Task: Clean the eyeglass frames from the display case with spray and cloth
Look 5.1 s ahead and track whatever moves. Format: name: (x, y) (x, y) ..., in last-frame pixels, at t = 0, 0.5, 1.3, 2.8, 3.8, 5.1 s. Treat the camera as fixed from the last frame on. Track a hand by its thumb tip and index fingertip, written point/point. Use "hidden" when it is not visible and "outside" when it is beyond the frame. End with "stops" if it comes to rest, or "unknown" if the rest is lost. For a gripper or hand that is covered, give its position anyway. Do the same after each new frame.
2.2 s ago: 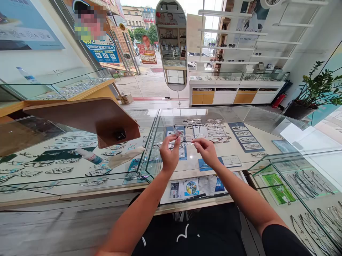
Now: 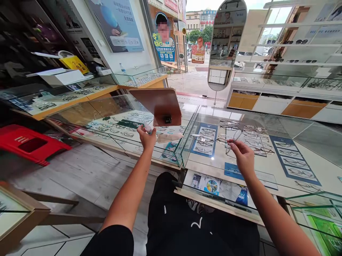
thin dark-rimmed eyeglasses: (233, 141) (238, 139) (236, 138) (238, 139) (239, 135) (236, 138)
small white spray bottle: (148, 129) (166, 126) (219, 131) hidden (188, 116) (192, 116)
beige cleaning cloth: (168, 138) (168, 138) (168, 138) (168, 138) (168, 138) (216, 136)
left hand: (155, 129)/(144, 125) (169, 121)/(169, 126) (228, 126)/(219, 137) unknown
right hand: (231, 144)/(229, 142) (237, 141)/(234, 139) (238, 139)/(232, 139) (242, 138)/(234, 136) (242, 136)/(233, 136) (240, 139)/(232, 139)

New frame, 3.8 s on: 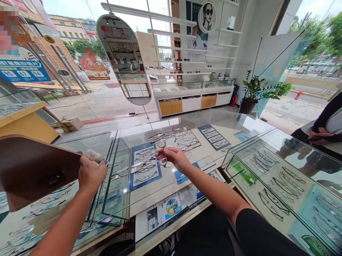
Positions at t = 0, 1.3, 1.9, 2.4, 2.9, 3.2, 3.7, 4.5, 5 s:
thin dark-rimmed eyeglasses: (162, 150) (160, 154) (159, 158) (155, 161) (153, 164) stops
small white spray bottle: (95, 158) (85, 164) stops
beige cleaning cloth: (47, 219) (126, 172) (142, 172) (138, 176) (138, 178) (140, 179) (139, 176) (140, 171) (139, 172)
left hand: (106, 161)/(89, 154) (135, 152)/(137, 153) (143, 155)/(147, 156) (143, 157)/(151, 157) (147, 159)/(155, 160) (149, 159)/(153, 159) (148, 159)/(152, 159) (151, 162)/(150, 163) (149, 161)/(151, 157)
right hand: (163, 150)/(158, 153) (162, 155)/(158, 156) (160, 160)/(156, 162) (157, 163)/(154, 168) (156, 166)/(153, 171) (155, 167)/(153, 172) (155, 166)/(152, 171) (153, 170)/(152, 173) (156, 166)/(153, 170)

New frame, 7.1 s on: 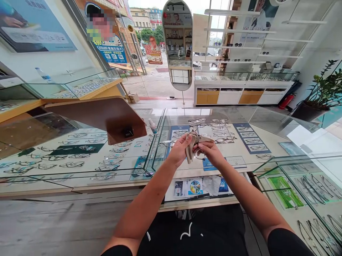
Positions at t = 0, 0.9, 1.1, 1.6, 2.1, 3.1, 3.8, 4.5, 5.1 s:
thin dark-rimmed eyeglasses: (197, 144) (195, 147) (196, 146) (196, 147) (206, 143) (203, 139) stops
beige cleaning cloth: hidden (190, 147) (192, 146) (192, 146) (192, 145) (198, 152) stops
right hand: (198, 146)/(193, 148) (196, 149)/(191, 150) (196, 148)/(192, 150) (196, 149)/(192, 153) (210, 138)/(205, 140) (205, 141)/(199, 141) stops

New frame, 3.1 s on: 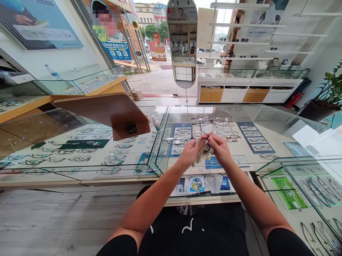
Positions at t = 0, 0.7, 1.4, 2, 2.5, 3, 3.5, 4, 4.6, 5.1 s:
thin dark-rimmed eyeglasses: (206, 137) (207, 137) (207, 136) (207, 136) (207, 136) (213, 136) (210, 137) (220, 135) (219, 135) (208, 139)
beige cleaning cloth: (200, 149) (202, 153) (202, 151) (203, 150) (201, 151) (200, 149) (201, 142) (213, 140) (213, 144) (195, 135)
left hand: (205, 140)/(209, 143) (206, 139)/(209, 140) (206, 140)/(208, 142) (208, 143)/(209, 141) (207, 144)/(208, 143) (198, 135)/(202, 139) (201, 134)/(196, 135) (218, 158)/(219, 140) (214, 154)/(220, 147) (194, 128)/(192, 128)
right hand: (208, 139)/(202, 139) (207, 139)/(202, 138) (208, 137)/(202, 137) (208, 137)/(202, 138) (208, 138)/(202, 141) (219, 132)/(215, 136) (212, 138)/(209, 140) (219, 133)/(216, 136) (219, 132)/(213, 136) (210, 138)/(206, 141)

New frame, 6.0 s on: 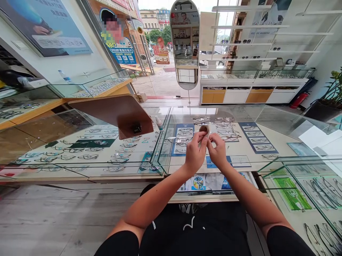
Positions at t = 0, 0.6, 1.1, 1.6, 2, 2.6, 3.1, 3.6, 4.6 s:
thin dark-rimmed eyeglasses: (208, 137) (207, 138) (204, 143) (204, 150) (202, 151) (194, 109) (194, 70) stops
beige cleaning cloth: (204, 132) (186, 145) (131, 139) (134, 147) stops
left hand: (207, 137)/(207, 134) (183, 135)/(181, 133) (142, 140)/(142, 139) (174, 153)/(168, 131) (197, 155)/(191, 136) (190, 113)/(180, 103) (192, 74)/(176, 66) (188, 77)/(176, 70) (188, 76)/(178, 69)
right hand: (206, 139)/(207, 146) (208, 136)/(205, 142) (207, 140)/(204, 145) (200, 147)/(201, 154) (200, 145)/(201, 154) (220, 105)/(207, 114) (203, 78)/(209, 65) (199, 78)/(206, 68) (201, 79)/(208, 68)

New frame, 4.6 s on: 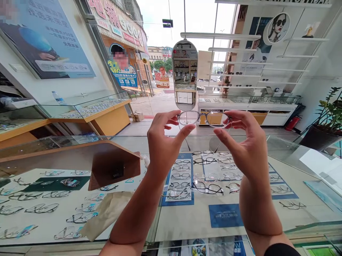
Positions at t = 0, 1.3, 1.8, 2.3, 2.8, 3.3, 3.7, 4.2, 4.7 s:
right hand: (215, 130)/(223, 115) (213, 129)/(215, 115) (213, 128)/(218, 112) (212, 127)/(217, 111) (212, 127)/(217, 112) stops

